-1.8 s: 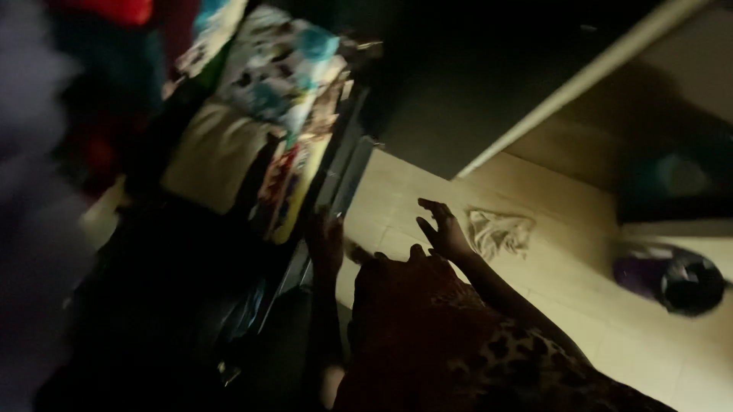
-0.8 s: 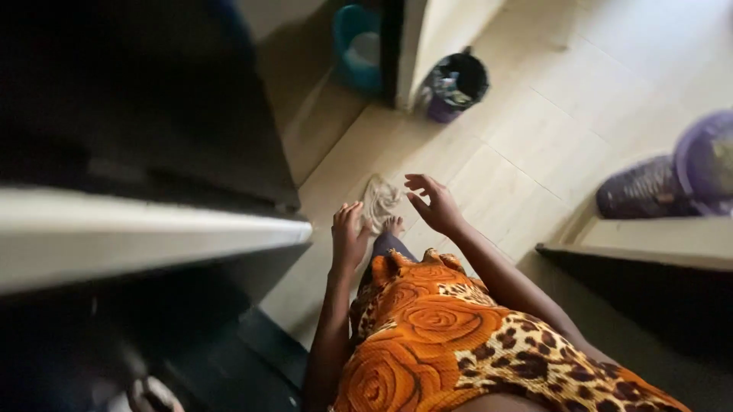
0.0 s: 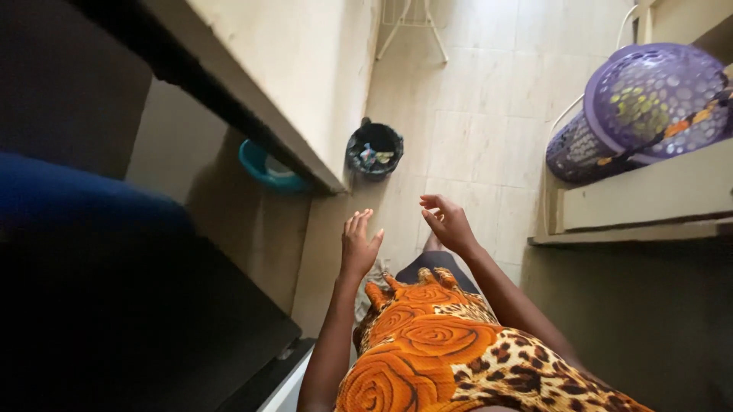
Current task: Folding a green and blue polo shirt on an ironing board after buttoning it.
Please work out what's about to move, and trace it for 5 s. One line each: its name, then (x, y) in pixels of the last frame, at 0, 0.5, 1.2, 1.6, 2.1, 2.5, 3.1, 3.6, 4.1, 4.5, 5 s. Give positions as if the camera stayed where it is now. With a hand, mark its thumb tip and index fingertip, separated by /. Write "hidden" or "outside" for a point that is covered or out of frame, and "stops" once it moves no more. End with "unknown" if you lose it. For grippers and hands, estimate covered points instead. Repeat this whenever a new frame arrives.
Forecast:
left hand: (381, 232)/(370, 212) (437, 137)/(425, 122) (458, 4)/outside outside outside outside outside outside outside outside outside
right hand: (423, 211)/(422, 197) (485, 110)/(482, 102) outside outside outside outside outside outside outside outside outside

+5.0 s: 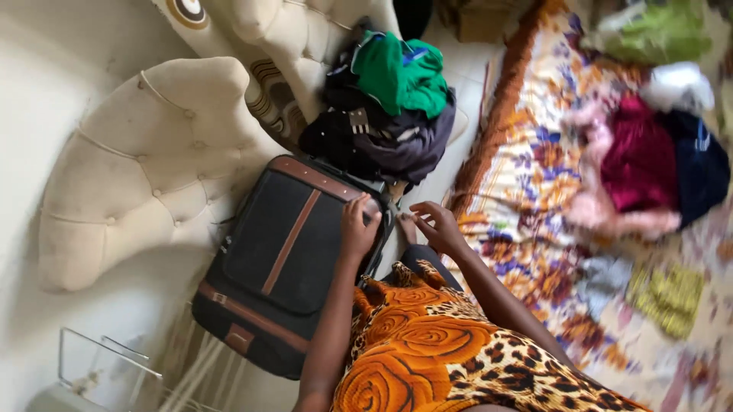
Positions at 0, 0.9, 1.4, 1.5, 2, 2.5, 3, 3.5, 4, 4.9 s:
green and blue polo shirt: (401, 76) (411, 55) (403, 56) (403, 59) (390, 119) (362, 218) (334, 319) (333, 347) (324, 359) outside
left hand: (379, 214)/(369, 197) (397, 67)/(378, 49) (374, 63)/(372, 70) (377, 68)/(373, 70) (372, 124)/(368, 118) (351, 239)/(338, 226) (325, 343)/(319, 325) (316, 373)/(323, 354) outside/(295, 394) outside
right hand: (413, 218)/(410, 210) (388, 83)/(403, 45) (388, 85)/(383, 70) (387, 92)/(383, 78) (411, 107)/(408, 110) (381, 188)/(379, 177) (351, 313)/(341, 300) (339, 366)/(319, 352) (319, 348)/(310, 346) outside

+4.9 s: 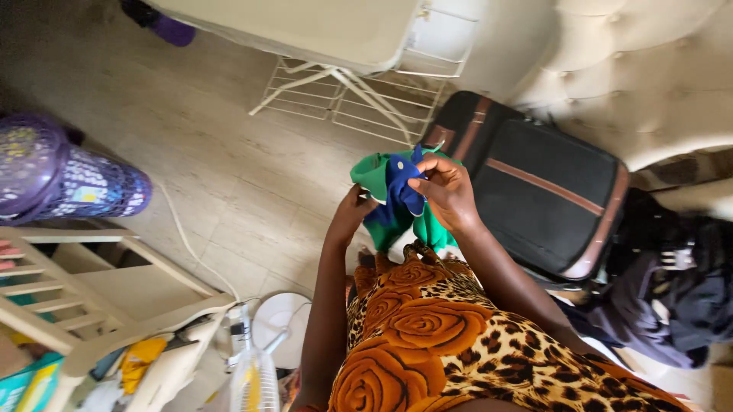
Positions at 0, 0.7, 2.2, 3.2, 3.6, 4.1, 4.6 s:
green and blue polo shirt: (400, 197) (289, 166) outside outside outside outside outside
left hand: (374, 196)/(369, 184) (264, 153)/(268, 144) outside outside outside outside outside
right hand: (413, 182)/(416, 174) (307, 167)/(309, 161) outside outside outside outside outside

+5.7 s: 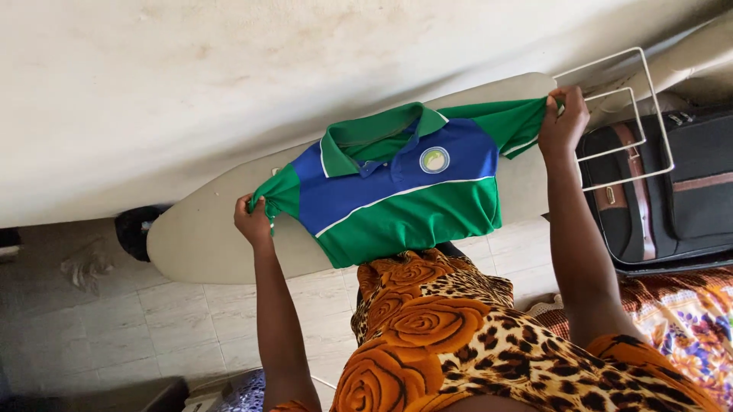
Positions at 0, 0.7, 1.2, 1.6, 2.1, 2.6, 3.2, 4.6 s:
left hand: (260, 196)/(255, 196) (391, 134)/(379, 127) (415, 106)/(416, 118) (389, 116)/(394, 113) (398, 105)/(401, 111) (396, 111)/(394, 104) (373, 198)/(371, 194) (394, 176)/(387, 157)
right hand: (554, 98)/(555, 95) (564, 112)/(578, 111) (574, 113)/(577, 101) (584, 111)/(588, 89) (576, 109)/(577, 100) (556, 98)/(563, 85) (459, 167)/(462, 164) (405, 175)/(408, 160)

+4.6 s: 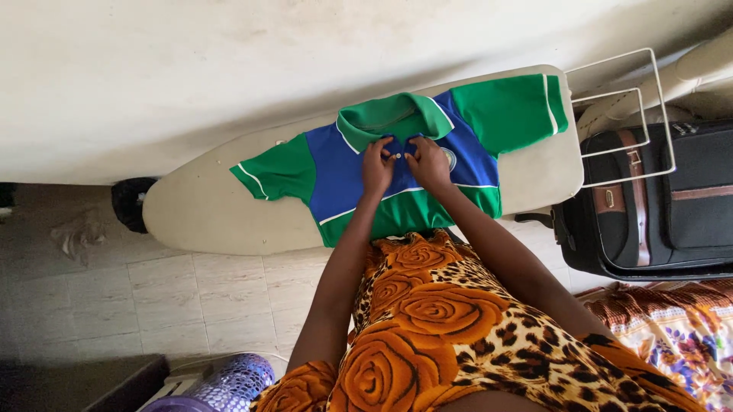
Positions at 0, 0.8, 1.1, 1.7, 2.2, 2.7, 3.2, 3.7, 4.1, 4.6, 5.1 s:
left hand: (396, 158)/(391, 138) (401, 157)/(395, 156) (403, 152)/(398, 154) (405, 155)/(402, 155) (407, 156)/(403, 154) (404, 157)/(402, 154) (405, 153)/(402, 150) (404, 154)/(400, 154) (398, 154)/(394, 154) (400, 155)/(395, 154) (403, 158)/(394, 145)
right hand: (406, 157)/(411, 142) (405, 158)/(410, 154) (410, 156)/(414, 150) (408, 158)/(414, 151) (414, 160)/(415, 153) (409, 158)/(413, 152) (406, 155)/(411, 151) (401, 157)/(410, 154) (403, 157)/(408, 152) (405, 156)/(408, 153) (409, 140)/(423, 152)

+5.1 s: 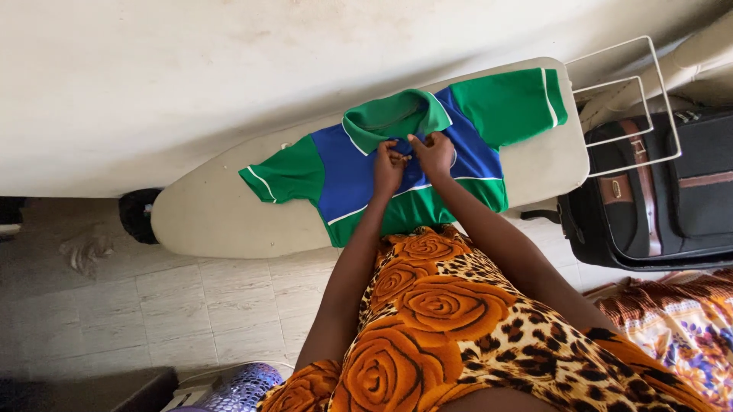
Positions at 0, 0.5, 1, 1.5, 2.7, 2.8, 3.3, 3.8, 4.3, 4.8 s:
left hand: (406, 157)/(397, 144) (399, 138)/(392, 139) (397, 141)/(392, 142) (402, 145)/(399, 147) (405, 154)/(403, 149) (408, 154)/(404, 148) (404, 149)/(401, 147) (402, 149)/(396, 142) (330, 184)/(322, 182) (281, 172)/(265, 172)
right hand: (411, 138)/(425, 149) (415, 150)/(419, 143) (411, 147)/(414, 142) (405, 148)/(407, 146) (406, 155)/(409, 153) (406, 155)/(409, 153) (405, 153)/(412, 154) (407, 151)/(408, 150) (458, 166)/(462, 161) (472, 120)/(473, 111)

